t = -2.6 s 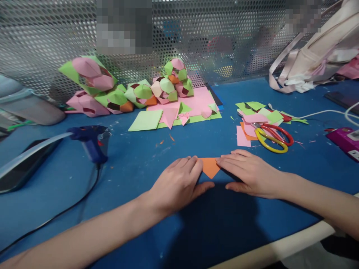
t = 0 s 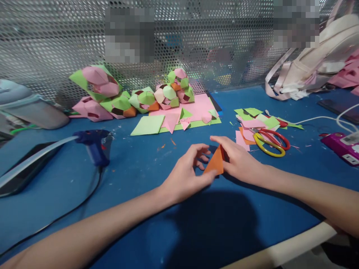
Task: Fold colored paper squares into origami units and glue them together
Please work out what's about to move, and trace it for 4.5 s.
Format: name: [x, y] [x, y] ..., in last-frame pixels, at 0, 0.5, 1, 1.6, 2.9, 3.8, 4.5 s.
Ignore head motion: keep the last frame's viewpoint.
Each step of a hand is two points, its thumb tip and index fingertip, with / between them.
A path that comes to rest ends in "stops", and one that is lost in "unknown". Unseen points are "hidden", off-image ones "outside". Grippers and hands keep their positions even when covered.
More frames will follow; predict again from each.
orange paper square: [216, 162] [204, 155] [209, 157] [213, 158] [211, 164] [211, 165] [217, 162]
left hand: [214, 171]/[211, 152] [197, 151]/[196, 149] [197, 155]/[199, 156] [197, 157]/[200, 158] [192, 158]/[198, 160] [194, 160]/[199, 162] [203, 174]/[214, 175]
right hand: [218, 158]/[208, 139] [215, 154]/[214, 137] [219, 153]/[211, 140] [223, 154]/[212, 144] [220, 161]/[216, 164] [221, 161]/[219, 165] unknown

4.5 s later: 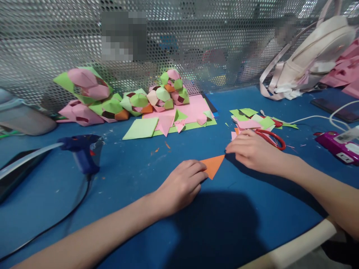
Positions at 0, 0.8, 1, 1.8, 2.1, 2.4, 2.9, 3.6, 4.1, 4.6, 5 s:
orange paper square: [213, 165] [210, 167] [207, 163] [200, 123] [199, 128] [200, 130] [199, 133] [197, 133] [197, 134] [199, 135] [201, 135]
left hand: [198, 179]/[210, 179] [195, 172]/[200, 167] [198, 168]/[201, 159] [189, 121]/[190, 114] [198, 134]/[195, 127] [194, 133]/[193, 128] [193, 137]/[195, 128] [192, 136]/[193, 128] [192, 136]/[193, 129] [196, 135]/[196, 130] [198, 135]/[197, 129]

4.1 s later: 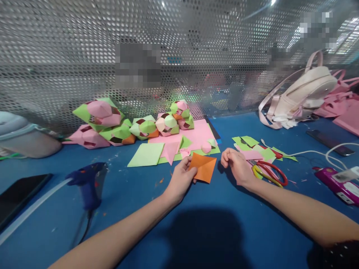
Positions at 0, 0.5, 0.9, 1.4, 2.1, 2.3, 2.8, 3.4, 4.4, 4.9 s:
orange paper square: [203, 167] [205, 168] [207, 168] [207, 171] [204, 170] [205, 170] [208, 174] [208, 172] [204, 170] [209, 174]
left hand: [198, 170]/[200, 162] [202, 170]/[203, 163] [204, 170]/[203, 163] [205, 172]/[205, 163] [203, 168]/[204, 163] [204, 168]/[205, 162] [204, 169]/[208, 167] [205, 168]/[208, 167] [203, 170]/[204, 160] [205, 169]/[204, 166]
right hand: [226, 155]/[227, 162] [211, 166]/[211, 158] [212, 164]/[211, 160] [212, 165]/[211, 162] [210, 166]/[210, 160] [211, 164]/[213, 161] [211, 165]/[211, 163] [212, 164]/[212, 164] [212, 165]/[213, 166] [213, 163]/[210, 161]

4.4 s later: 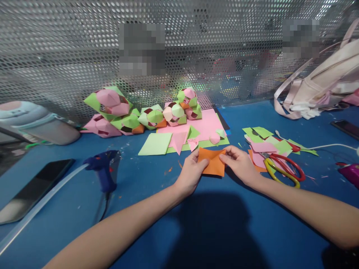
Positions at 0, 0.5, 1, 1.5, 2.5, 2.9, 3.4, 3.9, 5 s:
orange paper square: [213, 161] [217, 165] [216, 159] [216, 162] [214, 163] [214, 164] [218, 167] [215, 167] [214, 168]
left hand: [211, 161]/[213, 151] [214, 160]/[212, 157] [211, 158]/[208, 157] [212, 160]/[209, 156] [211, 160]/[211, 154] [209, 157]/[214, 154] [214, 160]/[218, 163] stops
right hand: [221, 156]/[222, 157] [222, 154]/[219, 152] [222, 156]/[220, 147] [221, 155]/[220, 148] [221, 157]/[220, 149] [221, 155]/[223, 150] [220, 158]/[219, 157] [219, 163]/[218, 160] [222, 162]/[215, 162]

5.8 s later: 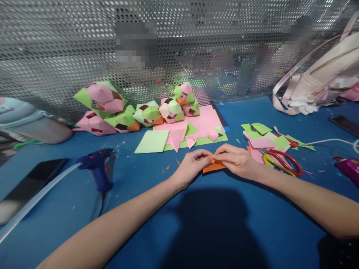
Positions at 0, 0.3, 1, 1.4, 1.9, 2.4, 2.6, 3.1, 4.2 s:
left hand: [213, 159]/[215, 157] [214, 159]/[214, 158] [214, 160]/[214, 162] [214, 161]/[216, 161] [212, 157]/[218, 159] [210, 161]/[216, 162] [213, 162]/[215, 163] [212, 163]/[213, 165] [210, 157]/[216, 158]

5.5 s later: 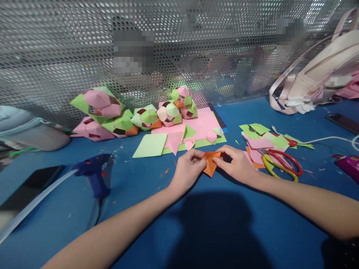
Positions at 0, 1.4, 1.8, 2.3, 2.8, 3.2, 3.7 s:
orange paper square: [211, 163] [216, 173] [213, 166] stops
left hand: [206, 160]/[206, 159] [215, 163]/[217, 164] [210, 159]/[210, 163] [209, 159]/[208, 163] [210, 159]/[212, 159] [211, 158]/[214, 158] [210, 158]/[215, 155]
right hand: [217, 158]/[215, 155] [216, 159]/[214, 162] [218, 157]/[219, 157] [217, 160]/[214, 162] stops

